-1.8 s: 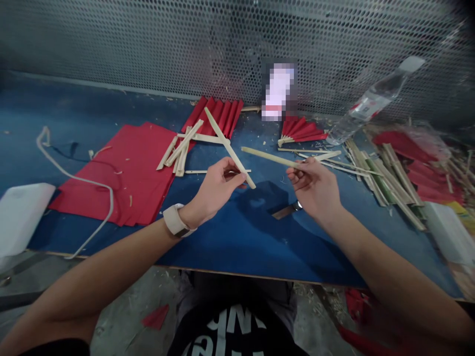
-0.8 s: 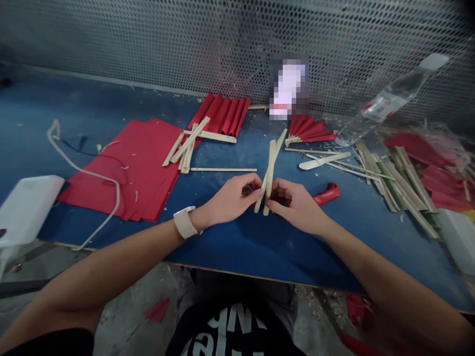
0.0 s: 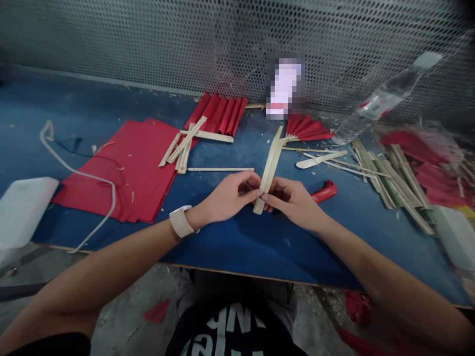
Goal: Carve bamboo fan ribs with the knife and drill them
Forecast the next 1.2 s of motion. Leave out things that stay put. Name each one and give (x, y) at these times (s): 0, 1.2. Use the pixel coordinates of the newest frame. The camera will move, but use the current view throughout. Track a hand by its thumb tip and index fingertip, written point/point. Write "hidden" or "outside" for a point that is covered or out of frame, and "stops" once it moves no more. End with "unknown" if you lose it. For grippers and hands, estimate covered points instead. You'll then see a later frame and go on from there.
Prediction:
tapered bamboo fan rib: (268, 169) (250, 173)
flat bamboo fan rib: (272, 176) (259, 187)
left hand: (265, 191)/(262, 192) (246, 186)/(249, 181)

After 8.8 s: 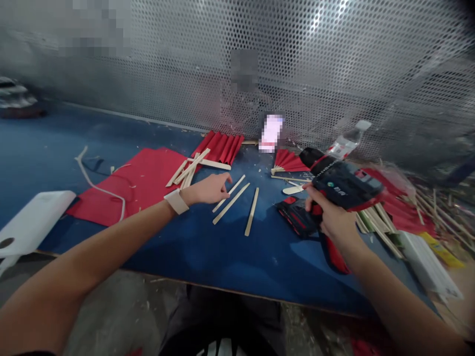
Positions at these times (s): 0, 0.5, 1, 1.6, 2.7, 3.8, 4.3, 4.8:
tapered bamboo fan rib: (232, 203) (232, 203) (232, 203) (234, 205) (236, 203) (238, 264) stops
black and red cordless drill: hidden hidden (315, 189) (319, 188) hidden (313, 281) (320, 281) (314, 287)
left hand: (227, 194)/(230, 188) (225, 211)/(229, 209) (217, 212)/(222, 214) (216, 223)/(224, 218) (218, 222)/(217, 223) (236, 265)/(238, 270) stops

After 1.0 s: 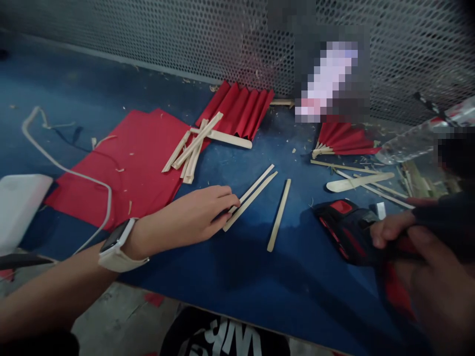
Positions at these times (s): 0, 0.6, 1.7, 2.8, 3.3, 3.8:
tapered bamboo fan rib: (251, 201) (252, 199) (254, 201) (253, 286) stops
black and red cordless drill: (423, 213) (439, 216) hidden outside outside outside
left hand: (230, 215)/(236, 216) (228, 229)/(239, 222) (230, 228)/(229, 228) (254, 293)/(255, 295) stops
right hand: (399, 220)/(401, 211) (396, 225)/(410, 206) unknown

